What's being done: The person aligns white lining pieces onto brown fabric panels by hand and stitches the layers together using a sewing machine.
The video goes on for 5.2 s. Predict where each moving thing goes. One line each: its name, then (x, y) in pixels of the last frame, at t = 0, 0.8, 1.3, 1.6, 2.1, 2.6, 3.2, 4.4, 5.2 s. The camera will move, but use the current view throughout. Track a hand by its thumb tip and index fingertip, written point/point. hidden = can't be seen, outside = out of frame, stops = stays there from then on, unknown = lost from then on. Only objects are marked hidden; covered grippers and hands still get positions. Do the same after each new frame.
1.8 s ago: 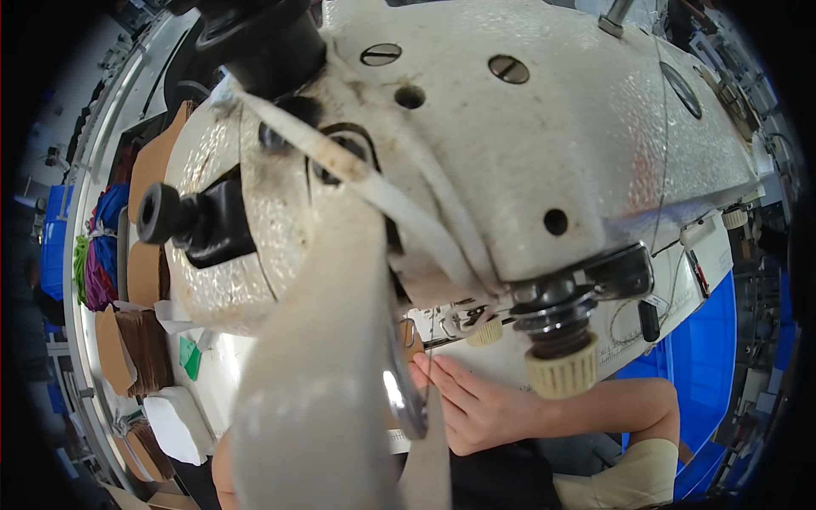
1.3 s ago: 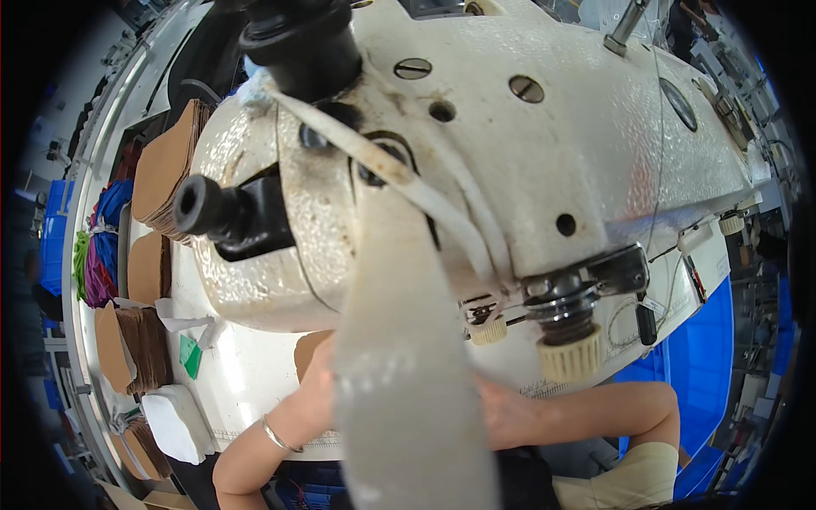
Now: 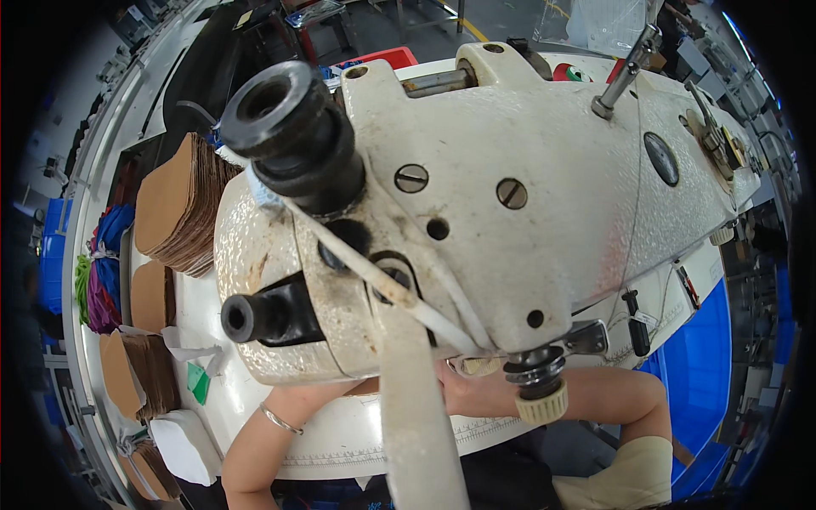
brown layered fabric panel: (366, 385) hidden hidden hidden (386, 368) (359, 336) (361, 334) hidden hidden
left hand: (374, 366)/(386, 346) (377, 395)/(392, 380) (374, 398)/(386, 386) (381, 393)/(395, 379) (337, 393)/(346, 370) (314, 394)/(319, 382) (329, 383)/(339, 365) (364, 352)/(379, 323) (373, 384)/(386, 361)
right hand: (442, 375)/(425, 353) (440, 394)/(420, 379) (446, 398)/(427, 380) (450, 394)/(431, 378) (465, 392)/(451, 377) (471, 376)/(426, 359) (472, 375)/(442, 358) (448, 343)/(449, 331) (452, 366)/(442, 357)

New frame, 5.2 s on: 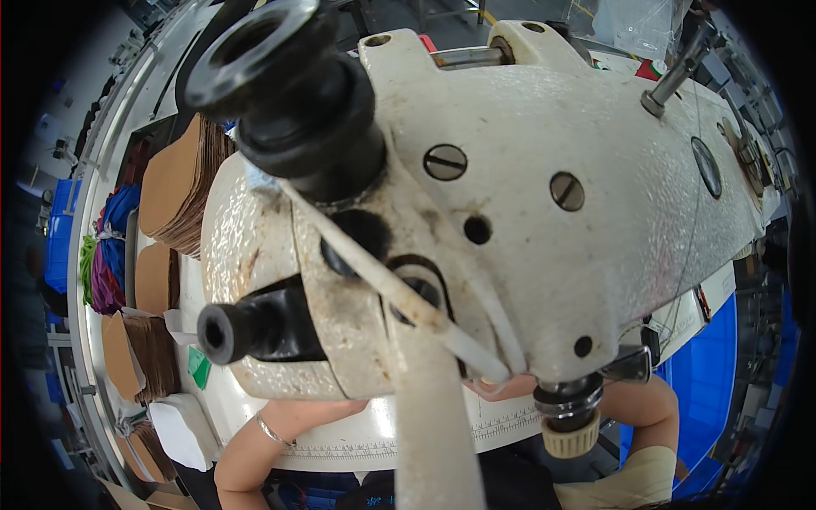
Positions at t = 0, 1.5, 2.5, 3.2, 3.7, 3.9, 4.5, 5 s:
brown layered fabric panel: hidden hidden hidden hidden hidden hidden (345, 321) (178, 299)
left hand: (378, 379)/(393, 355) (373, 340)/(384, 316) (400, 360)/(410, 334) (368, 348)/(390, 328) (364, 347)/(382, 326) (365, 352)/(381, 329) (402, 411)/(369, 319) (161, 320)/(160, 304)
right hand: (461, 365)/(451, 355) (460, 352)/(453, 344) (469, 348)/(459, 341) (453, 354)/(451, 343) (450, 346)/(451, 334) (455, 354)/(453, 338) (481, 335)/(465, 329) (473, 320)/(471, 316)

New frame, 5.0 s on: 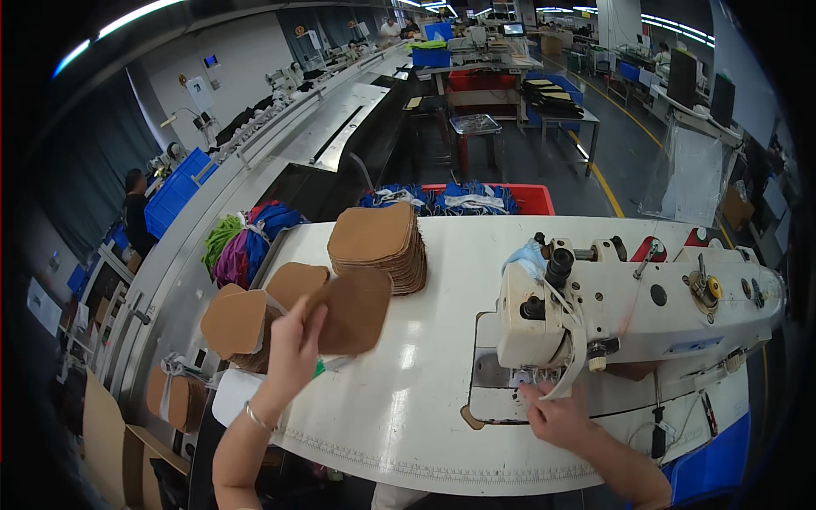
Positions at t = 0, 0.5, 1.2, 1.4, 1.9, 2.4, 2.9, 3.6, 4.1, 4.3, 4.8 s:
brown layered fabric panel: (348, 312) (370, 230) stops
brown fabric panel: hidden hidden (600, 373) (608, 373) (469, 439) (458, 422) (465, 421) stops
white lining piece: (233, 397) (233, 397) (233, 397) (233, 397) (233, 397) (246, 407) (253, 408) (390, 476) (417, 459) (423, 438) (432, 433)
left hand: (328, 318)/(332, 308) (379, 262)/(383, 227) (459, 441)/(475, 427) (471, 449)/(485, 433) (422, 459)/(431, 428) (259, 435)/(256, 425) (235, 419)/(239, 411) (376, 477)/(379, 451) (384, 447)/(381, 423) (389, 422)/(374, 378) (397, 413)/(397, 402)
right hand: (534, 407)/(535, 403) (531, 412)/(531, 404) (623, 364)/(620, 343) (621, 372)/(628, 354) (484, 467)/(476, 442) (429, 461)/(410, 438) (294, 458)/(268, 430) (399, 470)/(388, 469) (460, 500)/(457, 469) (475, 484)/(465, 460) (486, 475)/(478, 458)

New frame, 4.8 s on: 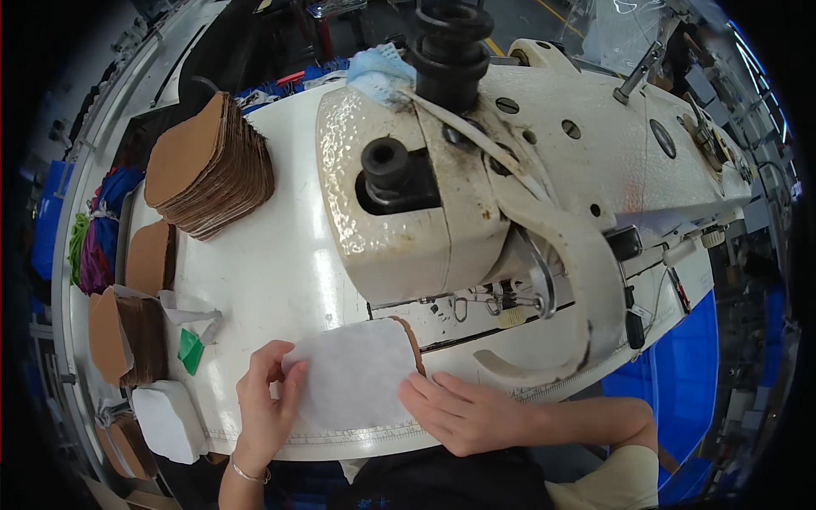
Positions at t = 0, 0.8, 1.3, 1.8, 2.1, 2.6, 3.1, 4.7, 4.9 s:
brown fabric panel: (107, 335) (107, 335) (107, 335) (107, 335) (107, 335) (107, 335) (106, 339) (163, 330) (159, 356)
left hand: (301, 367)/(294, 354) (306, 365)/(306, 352) (303, 366)/(304, 352) (310, 370)/(311, 351) (305, 373)/(306, 354) (368, 417)/(339, 353) (127, 354)/(117, 345) (128, 375)/(117, 346) (128, 399)/(117, 368)
right hand: (436, 412)/(419, 394) (442, 415)/(430, 394) (445, 415)/(429, 396) (448, 410)/(432, 395) (443, 427)/(439, 397) (381, 414)/(367, 337) (405, 395)/(386, 320) (565, 389)/(565, 376) (542, 328)/(542, 319)

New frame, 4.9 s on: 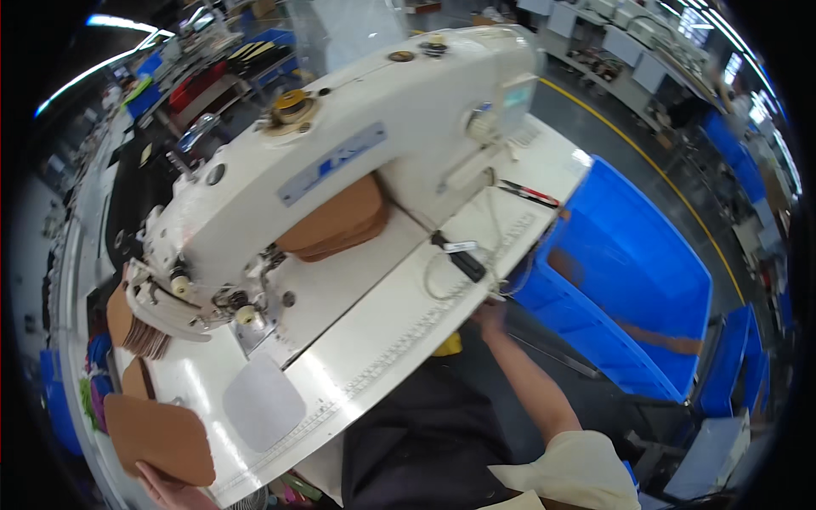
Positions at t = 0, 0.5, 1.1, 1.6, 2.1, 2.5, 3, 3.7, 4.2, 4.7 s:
brown fabric panel: (159, 439) (171, 430) (275, 446) (274, 457) (250, 413) (266, 400) (265, 398) (260, 398) (273, 392) (286, 386)
left hand: (143, 467)/(135, 454) (148, 460)/(141, 441) (307, 475)/(284, 455) (268, 438)/(268, 433) (253, 377)/(254, 378) (268, 371)/(266, 370) (264, 371)/(264, 362) (291, 395)/(280, 368) (277, 360)/(274, 338) (281, 369)/(280, 349)
right hand: (470, 308)/(467, 301) (443, 311)/(437, 306) (328, 451)/(305, 435) (322, 461)/(290, 440) (326, 407)/(298, 398) (330, 407)/(308, 390) (332, 402)/(305, 388) (329, 397)/(302, 381) (302, 391)/(279, 380) (322, 362)/(315, 357)

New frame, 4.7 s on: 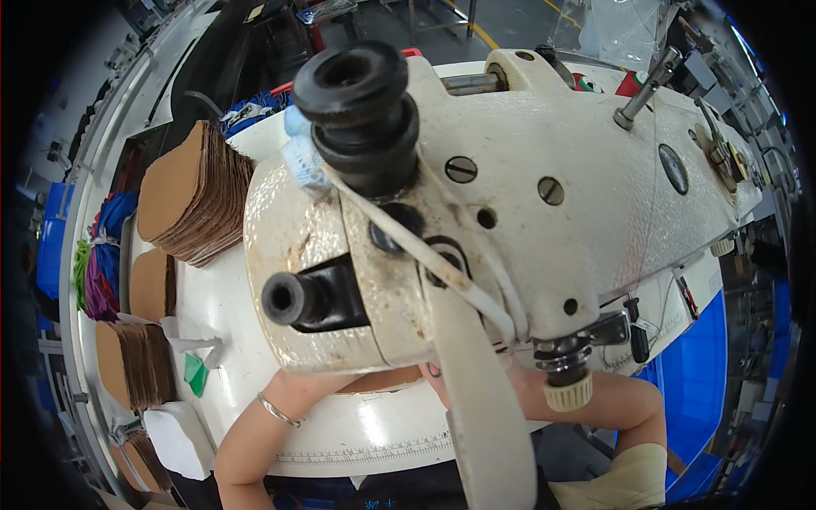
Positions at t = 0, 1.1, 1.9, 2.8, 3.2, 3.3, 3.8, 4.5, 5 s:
brown fabric panel: (383, 379) (415, 371) (376, 366) (366, 336) (409, 379) hidden hidden hidden hidden
left hand: (368, 344)/(380, 322) (381, 394)/(402, 375) (343, 397)/(354, 378) (314, 401)/(320, 389) (382, 391)/(413, 374) (376, 394)/(414, 377) (364, 355)/(385, 331) (381, 354)/(403, 321) (372, 392)/(396, 362)
right hand: (436, 362)/(429, 353) (450, 400)/(425, 380) (455, 401)/(448, 389) (465, 382)/(437, 362) (467, 387)/(453, 376) (464, 390)/(459, 382) (465, 372)/(462, 363) (441, 351)/(442, 341) (459, 369)/(445, 358)

